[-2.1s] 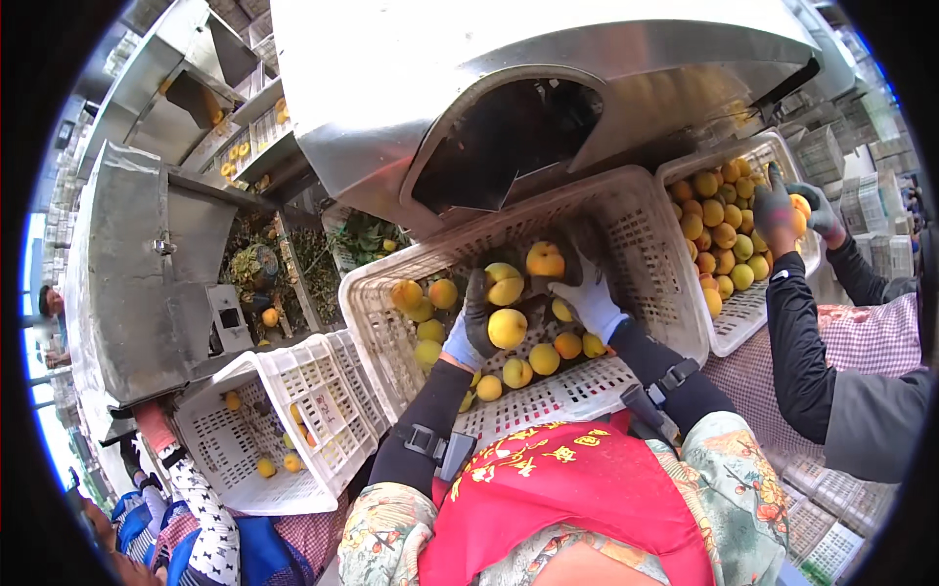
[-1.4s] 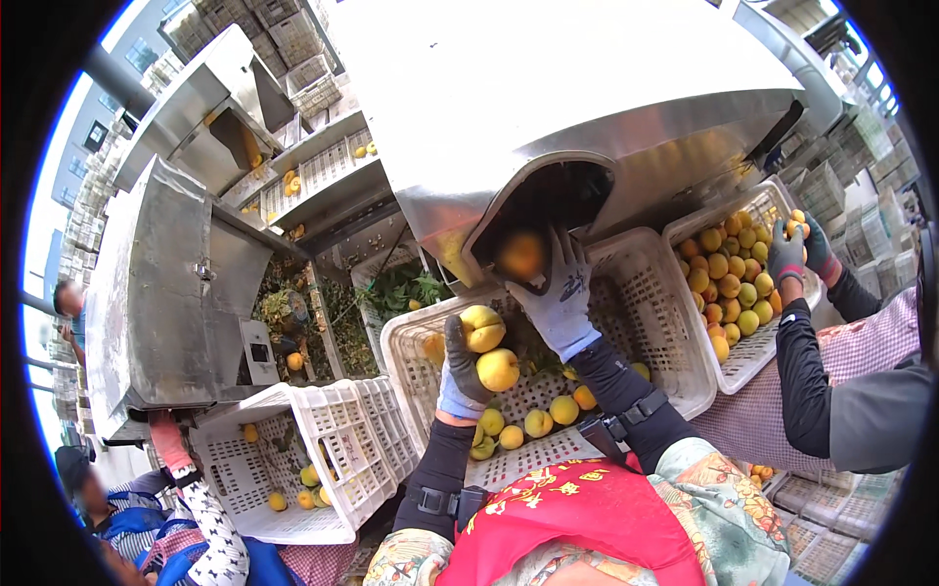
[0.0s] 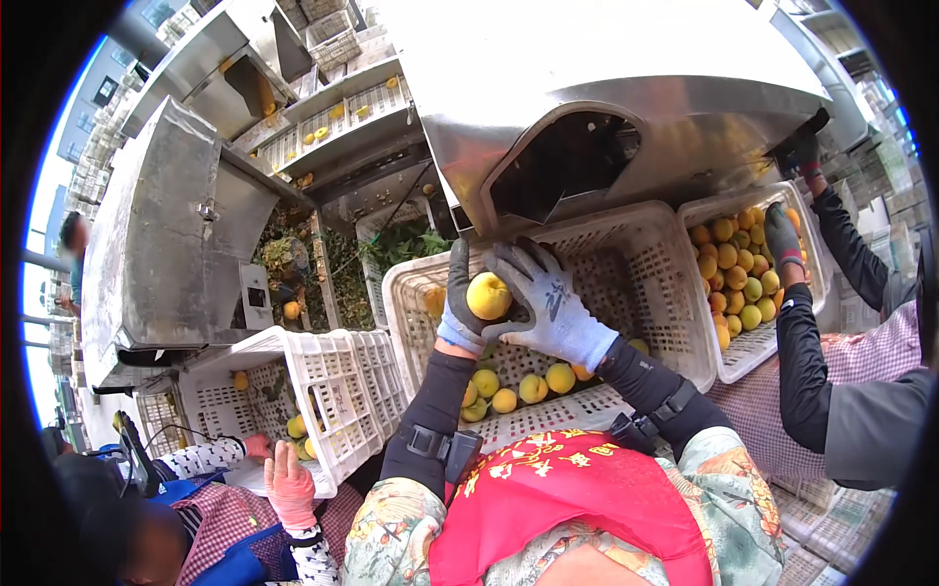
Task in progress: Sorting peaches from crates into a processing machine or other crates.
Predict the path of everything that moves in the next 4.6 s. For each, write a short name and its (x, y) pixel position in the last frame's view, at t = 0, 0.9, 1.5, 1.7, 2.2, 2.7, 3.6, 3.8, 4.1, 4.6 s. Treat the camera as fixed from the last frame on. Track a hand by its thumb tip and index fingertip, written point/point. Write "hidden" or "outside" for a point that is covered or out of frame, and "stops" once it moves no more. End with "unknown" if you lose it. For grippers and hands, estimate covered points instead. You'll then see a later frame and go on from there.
yellow peach with leaves: (578, 332) (578, 332) (549, 317) (547, 296) (542, 259) (528, 160) hidden hidden hidden hidden
yellow peach: (533, 388) (524, 369) (518, 357) (533, 335) (526, 314) (521, 276) (541, 246) (536, 241) (539, 228) hidden
left hand: (461, 246)/(512, 238) (558, 390)/(547, 369) (516, 355)/(532, 341) (533, 314)/(543, 299) (540, 313)/(528, 265) (482, 266)/(514, 254) (508, 252)/(505, 228) (518, 246)/(511, 223) (516, 258)/(511, 236) (572, 381)/(572, 346)
right hand: (500, 318)/(502, 245) (534, 180)/(557, 131) (555, 315)/(556, 313) (566, 293)/(558, 287) (528, 293)/(558, 245) (523, 195)/(548, 140) (521, 285)/(561, 208) (521, 281)/(563, 204) (525, 269)/(565, 195) (535, 188)/(556, 133)

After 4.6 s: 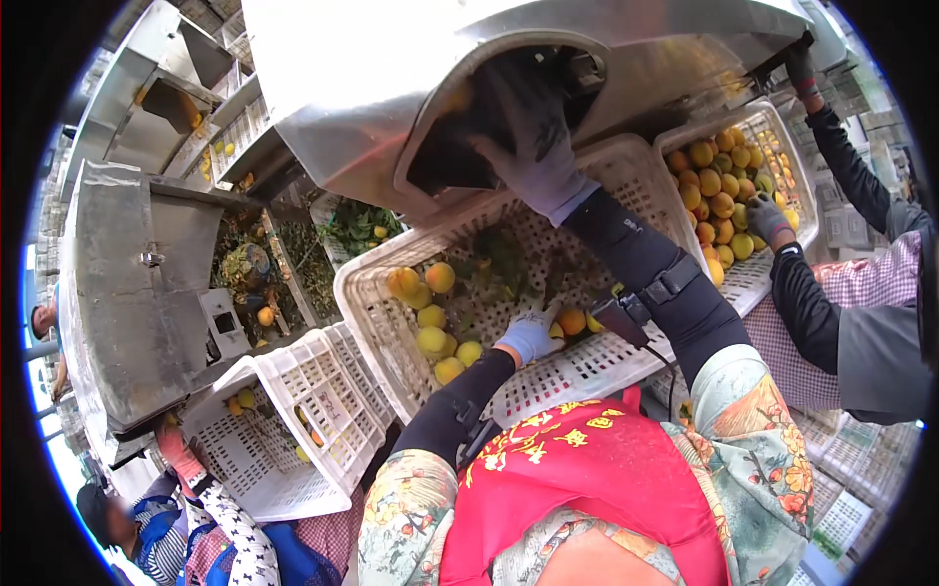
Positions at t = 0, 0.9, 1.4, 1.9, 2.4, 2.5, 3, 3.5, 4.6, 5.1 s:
yellow peach: (555, 330) (470, 271) (450, 258) (461, 241) (470, 112) hidden hidden hidden hidden hidden
orange peach: (571, 321) (518, 265) (492, 177) hidden hidden hidden hidden hidden hidden hidden
orange-yellow peach: (621, 331) (621, 331) (621, 331) (621, 331) (621, 331) (621, 331) (614, 324) (497, 250) hidden hidden
golden peach: (402, 281) (402, 281) (402, 281) (402, 281) (402, 281) (402, 281) (402, 281) (402, 281) (462, 275) (460, 255)
red-blushed peach: (439, 277) (439, 277) (439, 277) (439, 277) (439, 277) (439, 277) (439, 277) hidden (487, 268) (495, 253)
left hand: (560, 340)/(553, 301) (438, 272)/(482, 244) (407, 260)/(455, 226) (437, 241)/(454, 214) (430, 281)/(391, 286) (441, 275)/(393, 284) (515, 305)/(507, 291) (478, 236)/(492, 215) (477, 289)/(441, 267) (443, 260)/(475, 239)
right hand: (474, 151)/(487, 80) (527, 286)/(529, 236) (488, 208)/(516, 132) (465, 284)/(473, 192) (472, 148)/(493, 84) (502, 160)/(514, 100) (579, 330)/(576, 304) (496, 285)/(510, 211) (489, 282)/(495, 245) (503, 274)/(495, 218)

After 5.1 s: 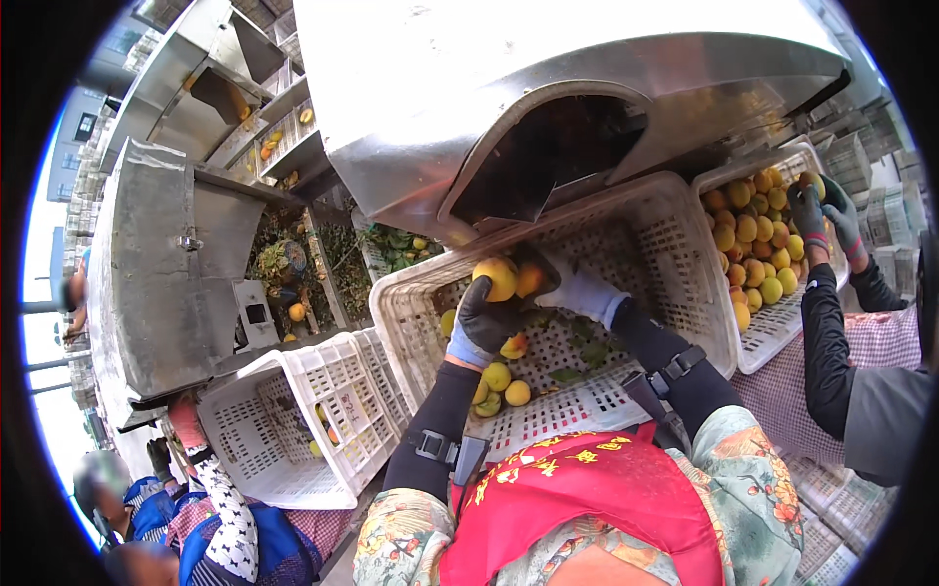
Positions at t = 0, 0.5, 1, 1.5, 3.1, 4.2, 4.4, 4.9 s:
golden peach: (494, 278) (461, 284) (462, 278) (508, 241) hidden hidden hidden hidden
red-blushed peach: (528, 278) (522, 232) hidden hidden hidden hidden hidden hidden
yellow peach: (610, 349) (610, 349) (610, 349) (610, 349) (501, 285) (523, 221) (505, 160) hidden
red-blushed yellow peach: (514, 344) (514, 344) (514, 344) (514, 344) (515, 321) (494, 306) (503, 296) (493, 285)
left hand: (477, 280)/(510, 262) (428, 304)/(480, 246) (446, 296)/(481, 249) (507, 302)/(502, 266) (455, 281)/(508, 275) (488, 284)/(490, 250) (487, 288)/(503, 259) (459, 266)/(508, 254)
right hand: (534, 300)/(532, 244) (515, 264)/(541, 183) (487, 260)/(524, 164) (509, 261)/(542, 188) (496, 159)/(523, 106) (527, 258)/(551, 190) (520, 198)/(545, 141) (510, 309)/(505, 239)

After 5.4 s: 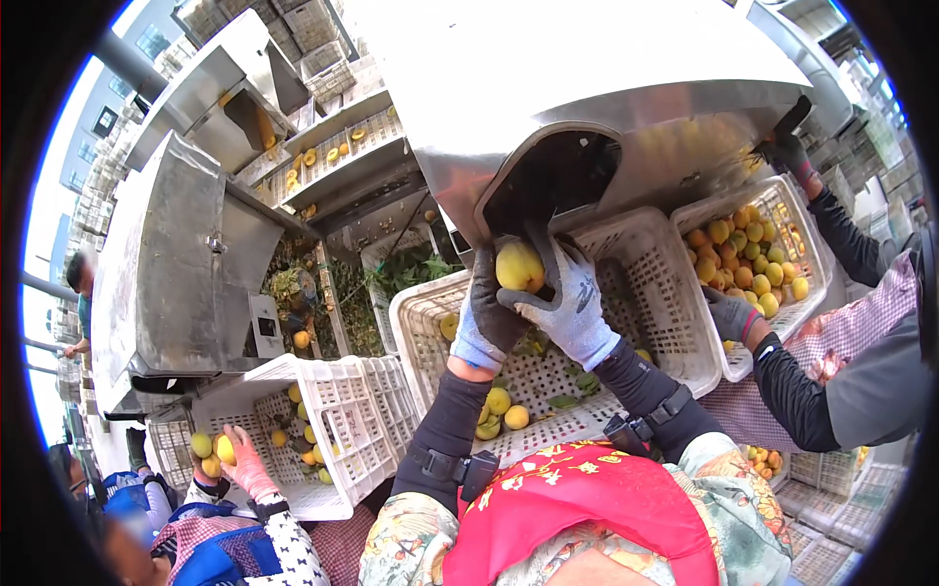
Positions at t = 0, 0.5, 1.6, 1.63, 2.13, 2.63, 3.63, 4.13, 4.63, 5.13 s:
green-yellow peach: (497, 400) (497, 400) (550, 307) (548, 306) (546, 264) (553, 274) (522, 190) hidden hidden hidden
golden peach: (516, 418) (516, 418) (535, 339) (533, 339) (532, 314) (516, 319) (522, 295) (532, 299) (527, 276) (532, 179)
left hand: (482, 252)/(518, 236) (544, 367)/(536, 340) (534, 326)/(546, 307) (537, 330)/(543, 304) (533, 308)/(521, 272) (511, 288)/(515, 276) (489, 270)/(517, 256) (492, 285)/(506, 260) (497, 284)/(519, 261) (527, 356)/(509, 338)
right hand: (507, 301)/(539, 226) (514, 195)/(542, 141) (549, 336)/(559, 267) (544, 338)/(560, 265) (557, 294)/(565, 227) (548, 307)/(576, 227) (516, 212)/(546, 158) (517, 333)/(548, 258) (524, 324)/(553, 238) (528, 209)/(557, 156)

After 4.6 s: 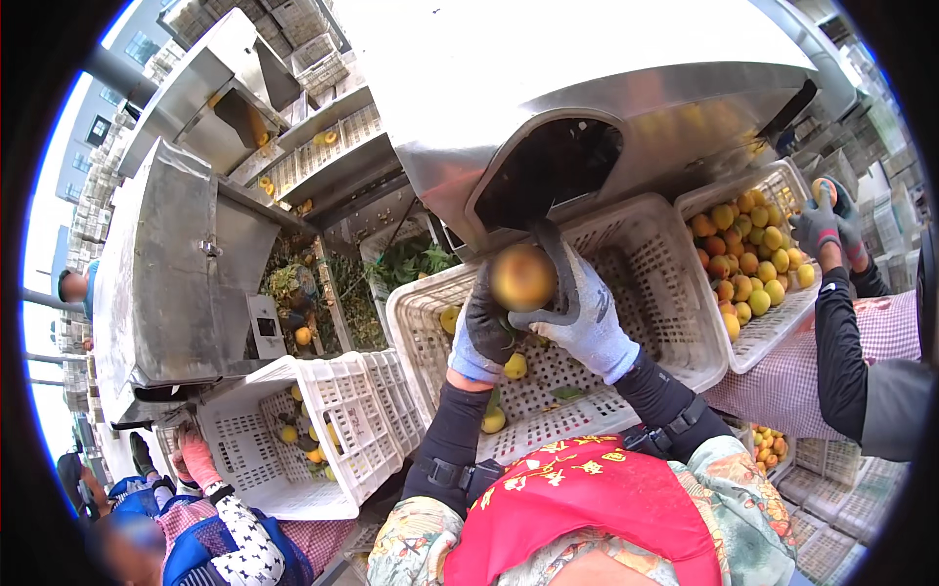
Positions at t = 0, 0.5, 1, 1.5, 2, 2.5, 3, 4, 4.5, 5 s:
golden peach: (521, 277) (527, 173) hidden hidden hidden hidden hidden hidden hidden hidden
yellow peach: (514, 365) (514, 365) (512, 367) (522, 305) (530, 229) hidden hidden hidden hidden hidden
pale yellow peach: hidden hidden (490, 370) (482, 311) (494, 304) (489, 281) (511, 196) hidden hidden hidden
yellow peach with leaf: hidden hidden hidden (542, 353) (542, 353) (542, 353) (542, 353) (539, 290) (529, 264) (542, 307)
pale yellow peach: (493, 419) (493, 419) (493, 419) (493, 419) (493, 419) (493, 419) (495, 392) (500, 318) (507, 306) (527, 348)
left hand: (492, 279)/(515, 254) (529, 347)/(510, 328) (495, 372)/(484, 369) (460, 302)/(495, 288) (474, 296)/(497, 272) (496, 295)/(489, 261) (507, 403)/(498, 395) (468, 311)/(509, 291) (483, 301)/(511, 269) (535, 330)/(543, 292)
right hand: (522, 321)/(549, 230) (523, 199)/(551, 142) (526, 386)/(510, 354) (527, 334)/(530, 276) (526, 261)/(546, 192) (499, 299)/(504, 227) (517, 227)/(532, 163) (532, 323)/(547, 247) (525, 301)/(539, 221) (567, 268)/(551, 247)

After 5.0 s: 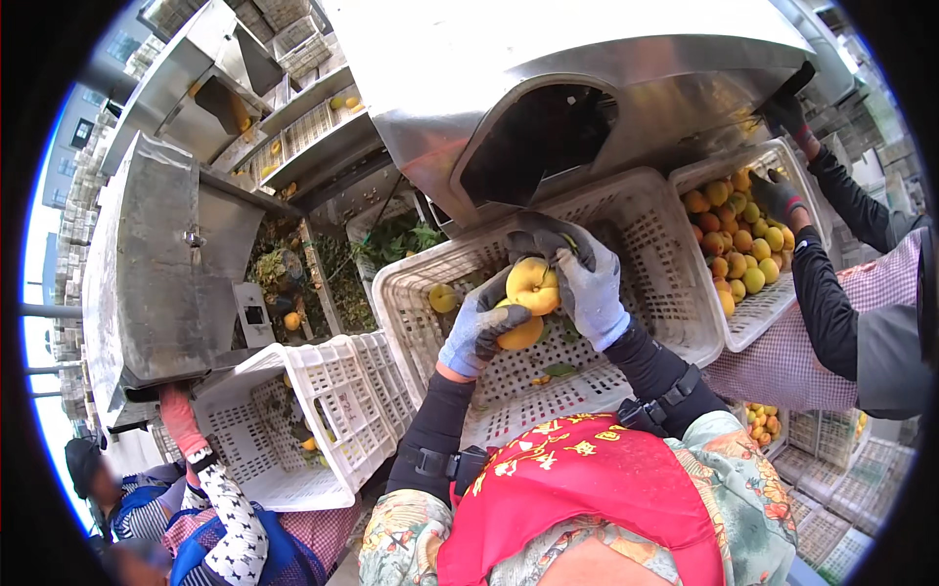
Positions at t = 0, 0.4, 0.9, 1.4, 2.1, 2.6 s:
yellow peach with leaf: (533, 286) (516, 264) (513, 192) hidden hidden hidden
pale yellow peach: (518, 328) (507, 307) (500, 293) (492, 267) (516, 192) hidden
greenish peach: (442, 297) (442, 297) (442, 297) (444, 296) (447, 295) (480, 289)
left hand: (525, 309)/(533, 269) (513, 289)/(496, 248) (507, 280)/(481, 247) (484, 270)/(490, 249) (469, 292)/(437, 291) (481, 280)/(473, 272)
right hand: (557, 244)/(541, 223) (511, 308)/(540, 238) (518, 224)/(536, 155) (519, 166)/(541, 116) (517, 233)/(547, 161) (553, 221)/(565, 169)

